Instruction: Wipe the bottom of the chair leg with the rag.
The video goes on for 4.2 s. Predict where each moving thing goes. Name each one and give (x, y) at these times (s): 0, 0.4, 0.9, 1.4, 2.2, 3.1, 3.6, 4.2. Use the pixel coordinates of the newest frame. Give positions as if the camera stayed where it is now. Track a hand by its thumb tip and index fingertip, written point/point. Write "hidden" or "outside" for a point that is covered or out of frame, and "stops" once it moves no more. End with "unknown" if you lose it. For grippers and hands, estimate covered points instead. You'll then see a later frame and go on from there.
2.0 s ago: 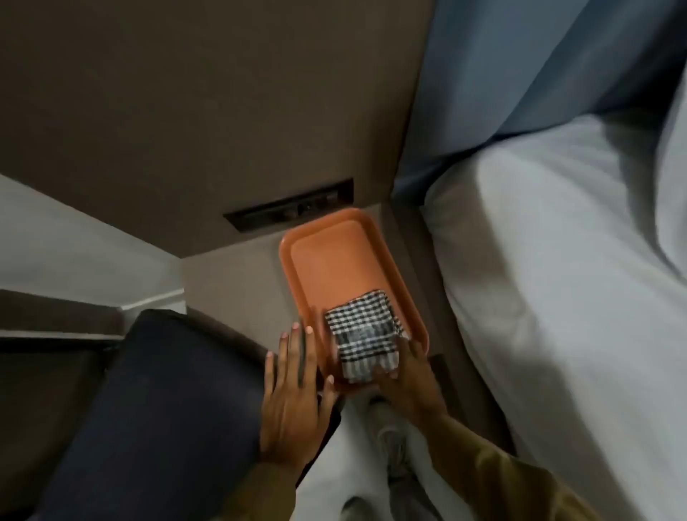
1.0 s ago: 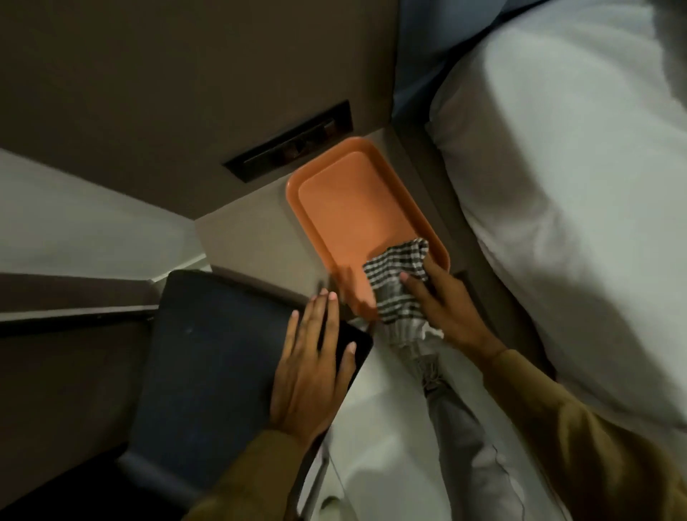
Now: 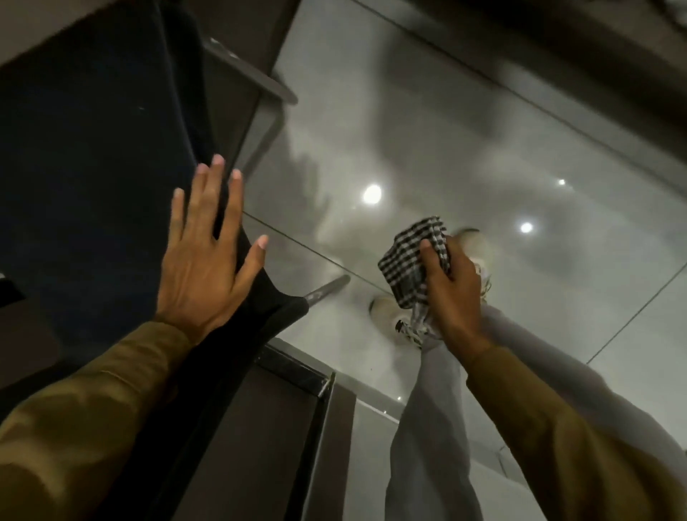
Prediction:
black and white checkered rag: (414, 269) (358, 290) (296, 297) (308, 292) (314, 282) (307, 287) (306, 296) (300, 300)
left hand: (263, 233)/(233, 171) (293, 233)/(264, 176) (287, 229)/(257, 179) stops
right hand: (424, 238)/(418, 232) (356, 287)/(353, 281) (313, 283)/(294, 270) (309, 282)/(308, 261) (324, 271)/(314, 276) (321, 281)/(313, 263) (313, 291)/(313, 272) (308, 293)/(299, 293)

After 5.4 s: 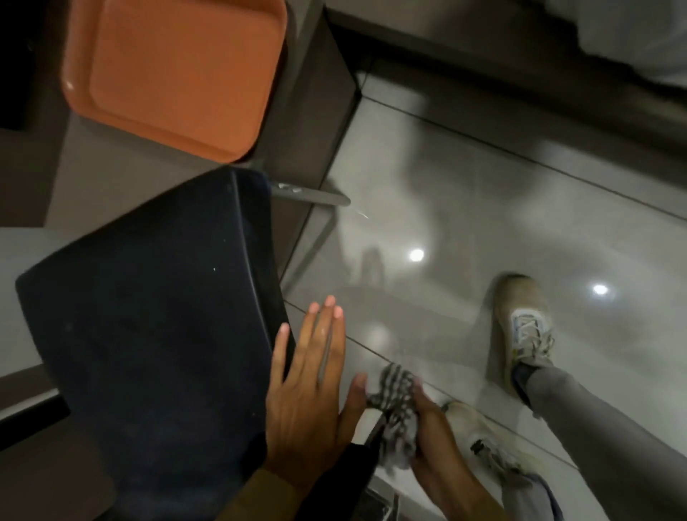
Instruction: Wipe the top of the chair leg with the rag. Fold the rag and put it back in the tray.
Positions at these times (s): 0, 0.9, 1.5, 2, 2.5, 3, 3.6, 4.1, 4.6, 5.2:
black and white checkered rag: (396, 413) (277, 185) (279, 183) (273, 168) (287, 191) (309, 179) (312, 188) (311, 182) (303, 185) outside
left hand: (360, 365)/(338, 308) (233, 107)/(202, 73) (233, 99)/(209, 74) (230, 103)/(198, 71) (227, 101)/(200, 71) (224, 105)/(200, 76) (226, 107)/(203, 79) (224, 100)/(199, 73) (219, 106)/(199, 78) outside
right hand: (409, 376)/(374, 390) (288, 171)/(279, 160) (287, 171)/(289, 167) (269, 164)/(281, 156) (299, 181)/(303, 172) (314, 166)/(323, 174) (318, 180)/(313, 192) (315, 173)/(324, 176) (309, 181)/(293, 165) outside

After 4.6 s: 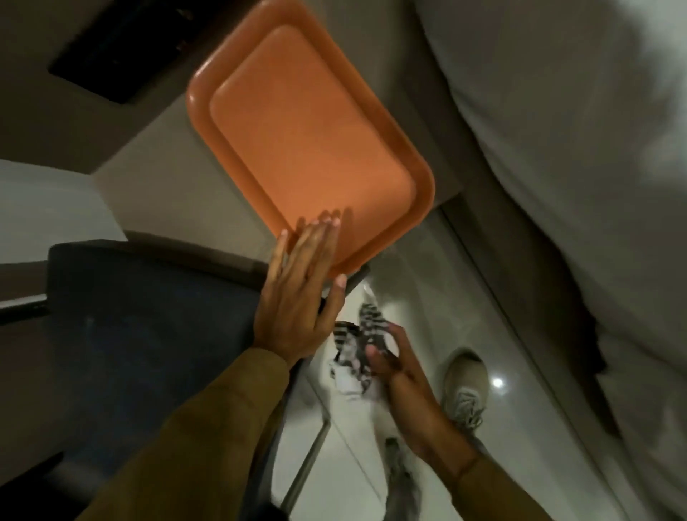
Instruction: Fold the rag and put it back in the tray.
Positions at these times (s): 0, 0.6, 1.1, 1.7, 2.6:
black and white checkered rag: (361, 349) (389, 142) (290, 142) (302, 158) (331, 193)
left hand: (338, 270)/(334, 222) (331, 170)/(340, 139) (196, 133)/(208, 121) (279, 188)/(236, 163) (338, 238)/(298, 208)
right hand: (366, 348)/(362, 325) (360, 151)/(362, 162) (367, 157)/(311, 114) (349, 166)/(331, 101) (369, 227)/(354, 181)

